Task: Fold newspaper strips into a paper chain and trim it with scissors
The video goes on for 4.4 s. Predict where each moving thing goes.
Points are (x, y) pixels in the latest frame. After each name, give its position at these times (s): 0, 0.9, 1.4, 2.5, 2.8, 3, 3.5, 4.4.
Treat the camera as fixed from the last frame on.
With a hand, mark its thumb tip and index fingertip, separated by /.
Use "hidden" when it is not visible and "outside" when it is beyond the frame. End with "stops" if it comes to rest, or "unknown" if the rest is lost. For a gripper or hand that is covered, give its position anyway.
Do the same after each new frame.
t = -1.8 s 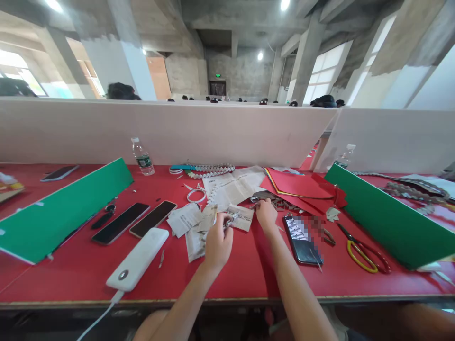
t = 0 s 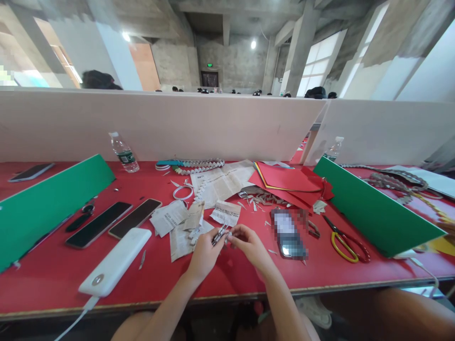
folded newspaper chain: (220, 235) (223, 236) (224, 236) (227, 237) (228, 237) (228, 237) (229, 239) (225, 239)
left hand: (228, 234)/(231, 234) (223, 237)/(227, 239) (224, 239)/(230, 238) (221, 242)/(230, 228) (222, 243)/(230, 227) (222, 243)/(231, 227) (224, 244)/(233, 228) (226, 241)/(232, 228)
right hand: (228, 237)/(230, 235) (231, 236)/(229, 236) (232, 235)/(230, 237) (234, 236)/(230, 238) (234, 236)/(229, 238) (235, 238)/(230, 241) (237, 240)/(229, 236) (238, 235)/(233, 234)

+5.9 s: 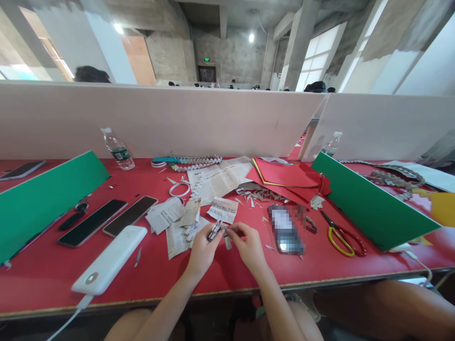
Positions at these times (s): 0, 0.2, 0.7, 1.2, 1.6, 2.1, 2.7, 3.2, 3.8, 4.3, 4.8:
right hand: (229, 229)/(226, 233) (228, 230)/(226, 233) (227, 232)/(228, 236) (227, 231)/(225, 234) (229, 231)/(226, 234) (230, 234)/(230, 238) (231, 232)/(230, 236) (230, 234)/(228, 236) (230, 230)/(228, 236) (310, 220)/(314, 217) (338, 236)/(338, 235)

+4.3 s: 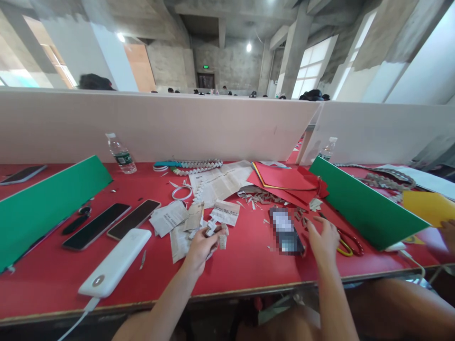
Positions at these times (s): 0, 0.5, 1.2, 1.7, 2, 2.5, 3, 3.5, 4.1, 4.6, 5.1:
folded newspaper chain: (213, 229) (217, 229) (216, 229) (216, 229) (217, 229) (215, 221) (206, 215) (208, 216) (212, 216) stops
scissors with yellow and red handles: (340, 239) (331, 235) (342, 224) (265, 231) (268, 231) (242, 234) (241, 241) (240, 246) (244, 245) (241, 245) (238, 246)
left hand: (227, 231)/(224, 229) (228, 230)/(225, 228) (228, 230)/(225, 228) (229, 230)/(224, 227) (230, 230)/(226, 229) (226, 221)/(222, 220) (223, 216)/(219, 213) (225, 214)/(221, 212) (229, 216)/(222, 213) stops
right hand: (310, 222)/(313, 218) (337, 237)/(337, 236) (331, 227)/(346, 224) (257, 223)/(250, 224) (266, 219)/(253, 229) (235, 235)/(238, 220) (238, 238)/(238, 225) (234, 244)/(232, 231) (237, 244)/(234, 233) (237, 243)/(233, 232) (234, 242)/(232, 237)

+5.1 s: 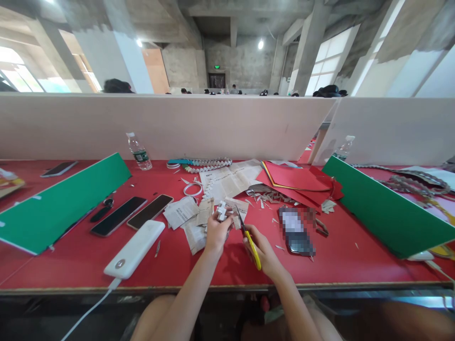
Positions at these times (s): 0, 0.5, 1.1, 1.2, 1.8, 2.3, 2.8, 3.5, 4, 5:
folded newspaper chain: (223, 212) (222, 210) (225, 211) (224, 211) (224, 212) (226, 213) (227, 214) (232, 219) (227, 216) (239, 223)
scissors with yellow and red handles: (247, 237) (242, 237) (248, 235) (248, 236) (244, 234) (246, 230) (267, 229) stops
left hand: (238, 212)/(232, 209) (237, 212)/(233, 208) (240, 215)/(235, 210) (239, 216)/(236, 210) (236, 218)/(235, 212) (242, 220)/(239, 215) (241, 220)/(238, 215) (245, 219)/(239, 216) (237, 214)/(234, 217) (247, 224)/(247, 223)
right hand: (242, 237)/(240, 232) (242, 237)/(242, 235) (241, 234)/(243, 235) (241, 234)/(243, 235) (240, 230)/(240, 230) (243, 228)/(242, 229) (274, 221)/(275, 217) (248, 229)/(243, 227) (244, 230)/(241, 228) (252, 224)/(246, 223)

